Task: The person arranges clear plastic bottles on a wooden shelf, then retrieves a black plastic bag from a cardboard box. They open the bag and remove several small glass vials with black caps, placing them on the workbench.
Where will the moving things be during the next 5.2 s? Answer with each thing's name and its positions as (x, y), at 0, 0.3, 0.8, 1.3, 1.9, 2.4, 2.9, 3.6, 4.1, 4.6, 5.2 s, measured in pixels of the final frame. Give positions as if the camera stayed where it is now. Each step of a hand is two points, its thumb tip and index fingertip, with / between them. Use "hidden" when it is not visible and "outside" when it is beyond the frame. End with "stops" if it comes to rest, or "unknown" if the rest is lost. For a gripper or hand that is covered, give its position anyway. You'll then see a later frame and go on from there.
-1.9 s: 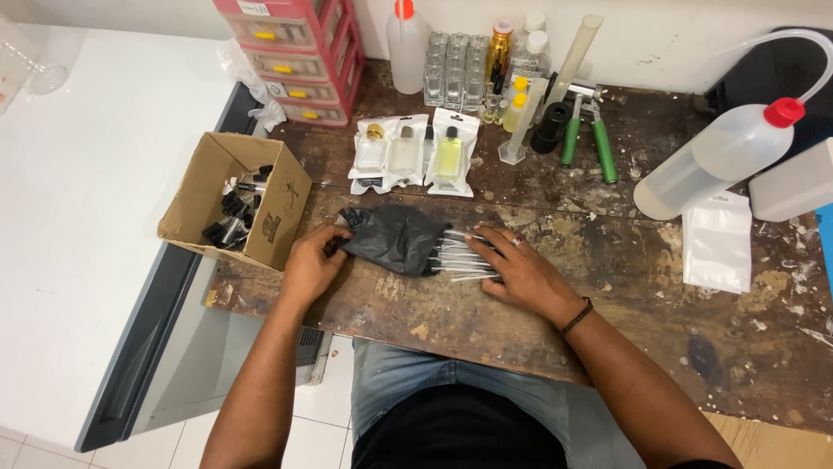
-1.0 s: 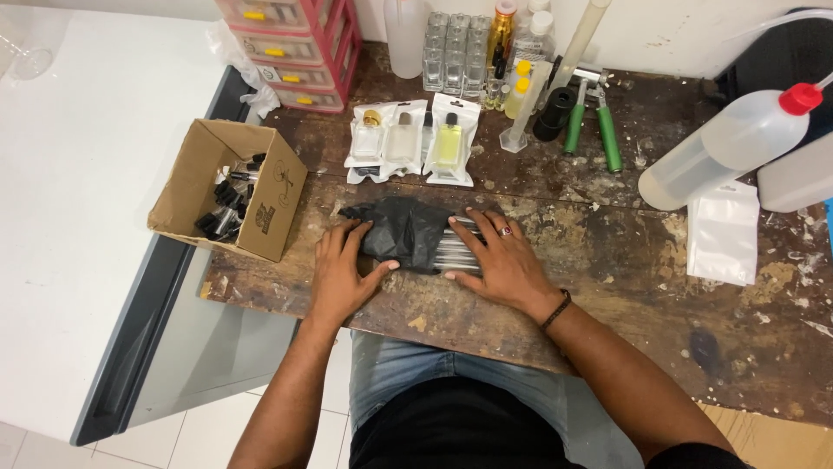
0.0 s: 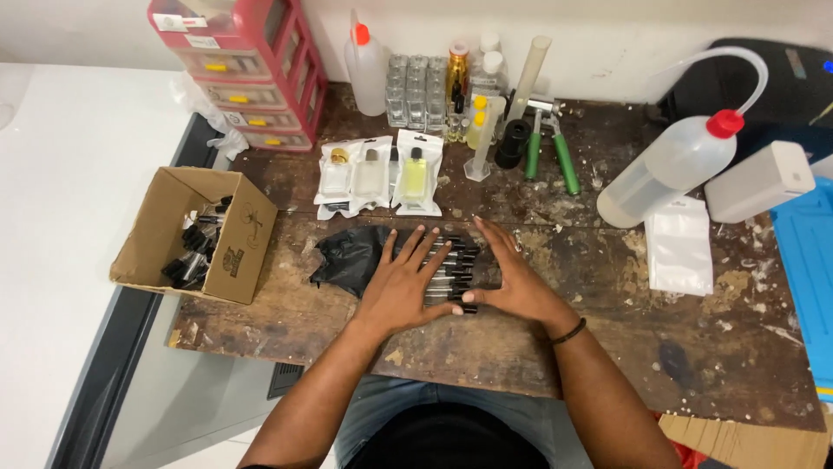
glass vial with black cap: hidden hidden (445, 235) (443, 228) (450, 221) (458, 217) (449, 221) (448, 222) (441, 214) (447, 223) (452, 220)
left hand: (460, 310)/(452, 243) (465, 308)/(449, 238) (437, 232)/(441, 229) (437, 228)/(445, 224) (450, 230)/(454, 215) (448, 223)/(457, 212) (453, 228)/(454, 215) (450, 227)/(453, 216) (445, 218)/(450, 212) (450, 228)/(452, 217) (447, 227)/(451, 217)
right hand: (464, 300)/(475, 223) (462, 314)/(467, 231) (478, 229)/(475, 216) (460, 230)/(461, 225) (479, 208)/(476, 198) (470, 224)/(473, 201) (462, 228)/(463, 211) (468, 224)/(470, 201) (486, 210)/(482, 199) (465, 225)/(467, 212) (468, 224)/(474, 208)

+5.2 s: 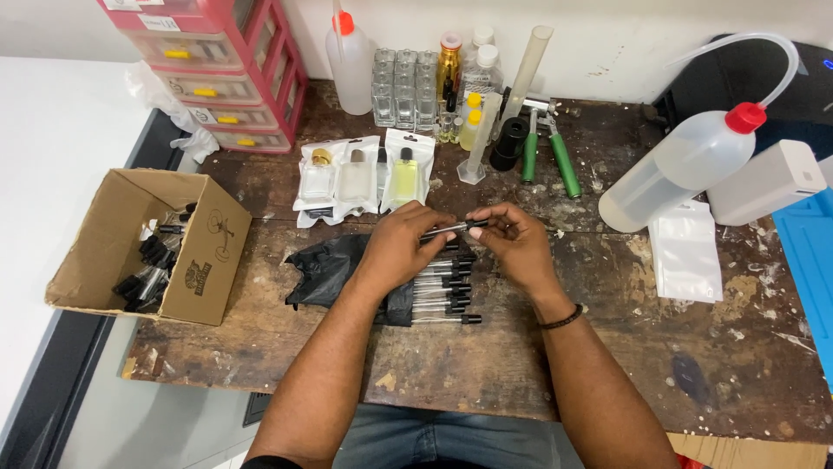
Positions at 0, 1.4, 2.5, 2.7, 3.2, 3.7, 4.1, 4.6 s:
glass vial with black cap: hidden (449, 243) (458, 230) (459, 230) (463, 225) (457, 233) (453, 249) (447, 242)
left hand: (446, 236)/(450, 225) (425, 249)/(426, 246) (450, 237)/(454, 232) (449, 240)/(455, 230) (448, 231)/(454, 225) (447, 240)/(449, 235) (438, 252)/(442, 246) (433, 250)/(435, 244)
right hand: (469, 232)/(475, 215) (473, 242)/(471, 238) (467, 239)/(469, 211) (471, 232)/(468, 217) (491, 227)/(490, 212) (470, 240)/(471, 227) (468, 257)/(467, 243) (474, 246)/(472, 240)

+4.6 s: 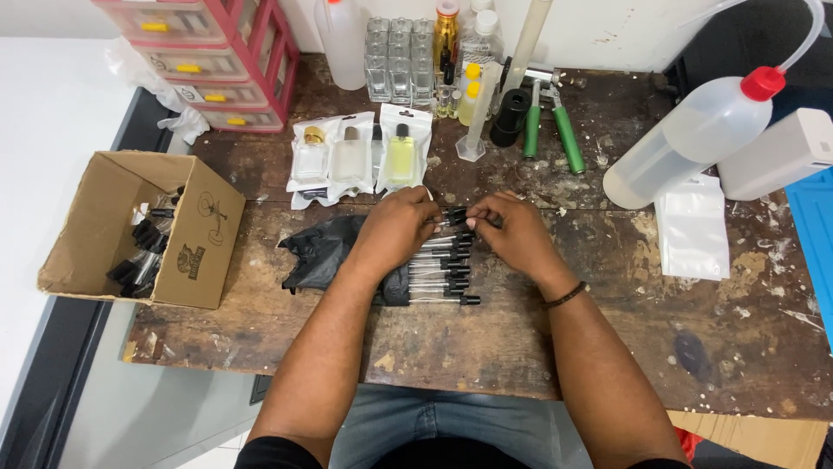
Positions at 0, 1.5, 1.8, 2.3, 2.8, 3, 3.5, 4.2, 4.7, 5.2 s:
glass vial with black cap: (448, 238) (450, 218) (453, 213) (450, 231) (443, 236) (442, 236) hidden hidden hidden hidden
glass vial with black cap: hidden hidden hidden hidden hidden hidden (443, 247) (447, 231) (454, 231) (461, 221)
left hand: (431, 230)/(433, 224) (440, 227)/(444, 222) (437, 220)/(442, 219) (432, 237)/(434, 232) (430, 244)/(433, 234) (428, 249)/(429, 240) (427, 237)/(427, 235) (440, 245)/(437, 234) (438, 243)/(440, 241) (438, 231)/(445, 232)
right hand: (473, 226)/(471, 220) (471, 218)/(469, 207) (482, 215)/(483, 206) (477, 228)/(473, 220) (473, 246)/(470, 233) (469, 247)/(467, 235) (470, 249)/(464, 239) (469, 238)/(464, 224) (465, 235)/(462, 222) (476, 230)/(473, 210)

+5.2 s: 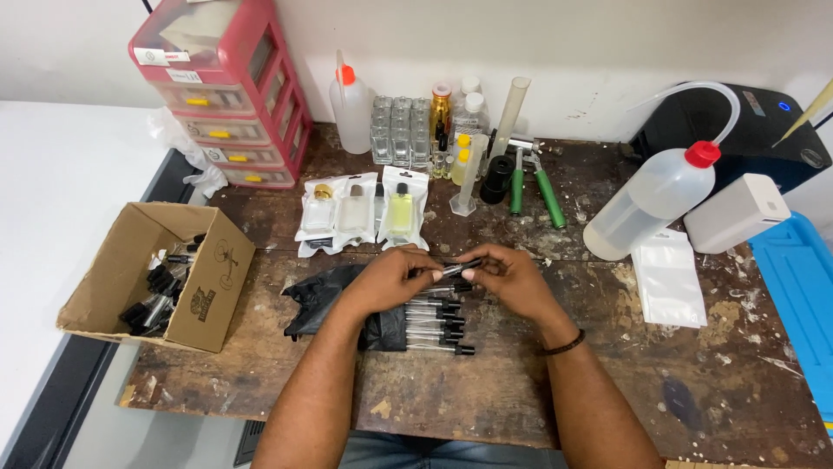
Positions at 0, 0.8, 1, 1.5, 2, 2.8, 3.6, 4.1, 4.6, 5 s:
glass vial with black cap: (454, 268) (452, 287) (446, 290) (447, 288) (444, 284) hidden hidden hidden hidden hidden
glass vial with black cap: hidden hidden hidden hidden hidden (437, 297) (455, 270) (453, 267) (453, 275) (451, 286)
left hand: (434, 277)/(440, 278) (428, 296)/(431, 288) (430, 299)/(429, 293) (423, 294)/(426, 285) (426, 288)/(424, 285) (427, 302)/(428, 291) (442, 274)/(447, 279) (439, 266)/(444, 279) (443, 281)/(447, 279) (439, 293)/(440, 289)
right hand: (468, 276)/(465, 259) (473, 288)/(473, 276) (472, 300)/(474, 288) (470, 296)/(465, 285) (467, 288)/(461, 282) (454, 300)/(453, 292) (469, 277)/(465, 260) (482, 268)/(477, 258) (475, 264)/(472, 272) (466, 293)/(463, 280)

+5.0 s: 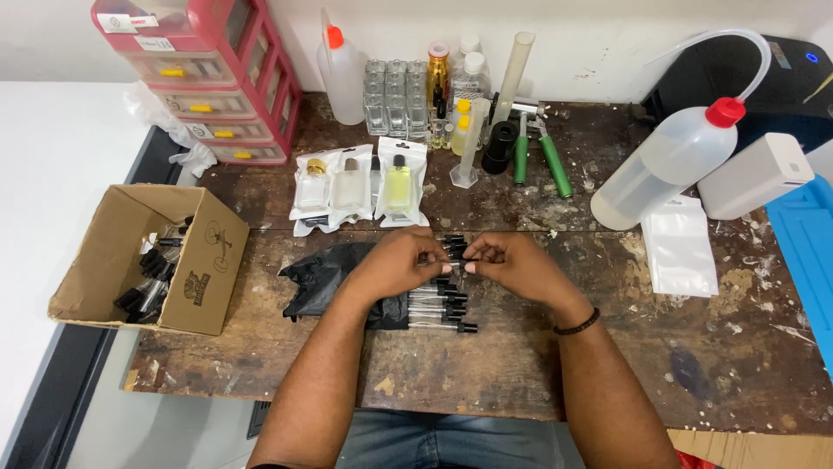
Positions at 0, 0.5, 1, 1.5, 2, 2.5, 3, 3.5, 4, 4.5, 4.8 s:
glass vial with black cap: hidden hidden hidden (428, 278) (442, 259) (447, 247) (450, 242) (452, 240) (451, 239) (447, 262) (446, 267)
left hand: (440, 271)/(441, 266) (436, 267)/(438, 267) (435, 272)/(434, 266) (424, 252)/(426, 250) (438, 271)/(437, 260) (449, 257)/(453, 244) (450, 248)/(453, 240) (448, 244)/(452, 238) (447, 246)/(449, 238) (446, 270)/(447, 259) (440, 276)/(441, 266)
right hand: (468, 269)/(466, 257) (476, 274)/(471, 258) (476, 278)/(473, 270) (446, 282)/(447, 277) (471, 262)/(467, 253) (481, 241)/(478, 230) (471, 250)/(471, 228) (471, 252)/(471, 217) (491, 244)/(482, 213) (474, 260)/(471, 238) (473, 275)/(469, 258)

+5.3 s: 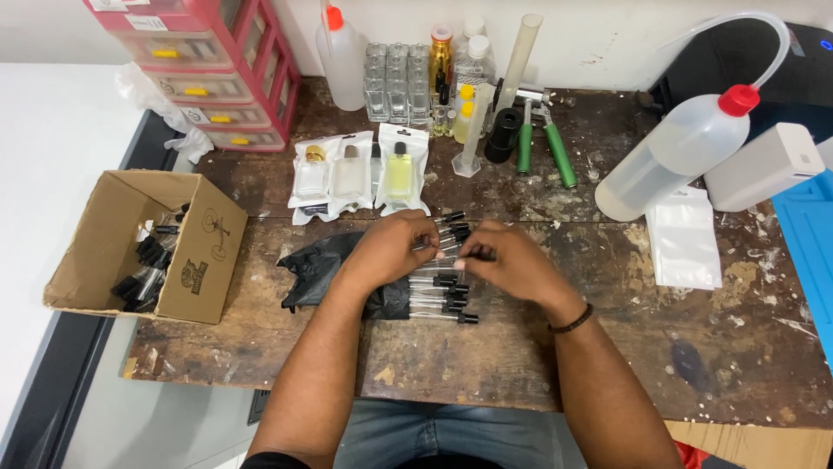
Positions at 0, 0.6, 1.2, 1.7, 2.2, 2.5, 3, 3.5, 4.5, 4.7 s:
glass vial with black cap: (440, 267) (453, 241) (452, 231) (452, 224) (463, 243) (461, 248) (457, 251) hidden hidden hidden
left hand: (432, 258)/(429, 252) (450, 257)/(454, 238) (447, 235)/(453, 227) (438, 221)/(447, 228) (438, 248)/(440, 247) (436, 258)/(435, 253) (434, 258)/(431, 251) (439, 257)/(438, 251) (431, 251)/(429, 249) (431, 257)/(430, 251)
right hand: (464, 268)/(462, 260) (477, 237)/(476, 228) (483, 226)/(481, 211) (491, 225)/(496, 212) (483, 247)/(481, 231) (481, 252)/(478, 238) (481, 258)/(476, 247) (468, 266)/(460, 262) (457, 283)/(456, 273) (468, 278)/(466, 265)

